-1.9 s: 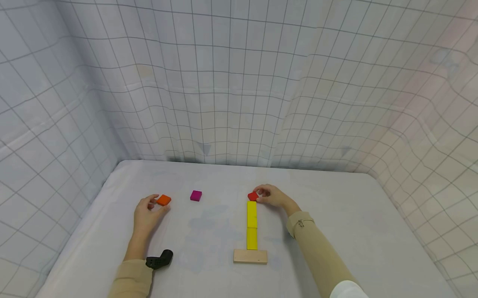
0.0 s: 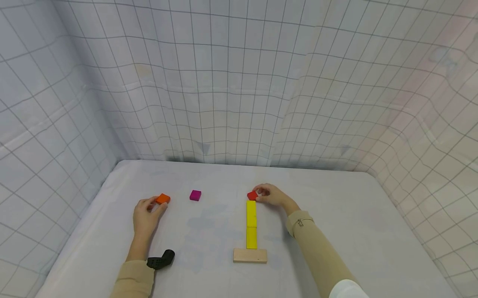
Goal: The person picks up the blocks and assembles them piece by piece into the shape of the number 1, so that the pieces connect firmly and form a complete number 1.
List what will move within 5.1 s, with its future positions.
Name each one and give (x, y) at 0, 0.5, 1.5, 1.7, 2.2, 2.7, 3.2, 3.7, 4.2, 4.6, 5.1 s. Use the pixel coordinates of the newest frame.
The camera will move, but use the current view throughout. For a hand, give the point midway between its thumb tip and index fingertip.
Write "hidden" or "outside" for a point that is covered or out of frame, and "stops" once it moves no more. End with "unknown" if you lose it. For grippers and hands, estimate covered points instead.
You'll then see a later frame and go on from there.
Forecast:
orange block: (163, 199) (166, 196) (194, 192) (201, 192) (214, 192) (226, 194) (234, 195) (239, 195) (241, 196) stops
left hand: (155, 201) (158, 198) (188, 194) (194, 193) (207, 193) (219, 195) (227, 196) (232, 196) (234, 196) stops

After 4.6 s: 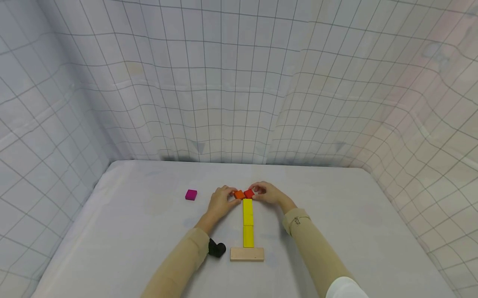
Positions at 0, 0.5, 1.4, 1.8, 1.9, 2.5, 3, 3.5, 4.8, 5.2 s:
left hand: (232, 196) (233, 196) (233, 197) (233, 196) (233, 196) (231, 194) (220, 191) (203, 189) (182, 192) (183, 193)

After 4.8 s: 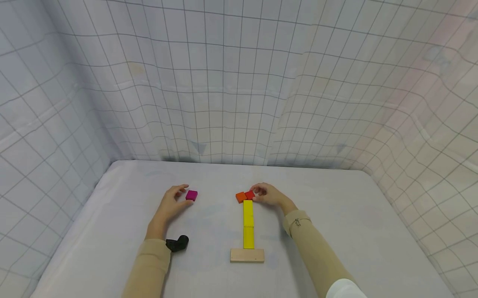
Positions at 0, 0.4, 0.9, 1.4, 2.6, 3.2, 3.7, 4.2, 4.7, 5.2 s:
magenta block: (192, 195) (192, 195) (192, 195) (192, 196) (195, 193) (207, 193) (217, 196) (226, 198) (231, 199) (233, 201)
left hand: (183, 193) (184, 194) (183, 195) (182, 195) (187, 194) (200, 195) (209, 197) (218, 199) (223, 200) (225, 202)

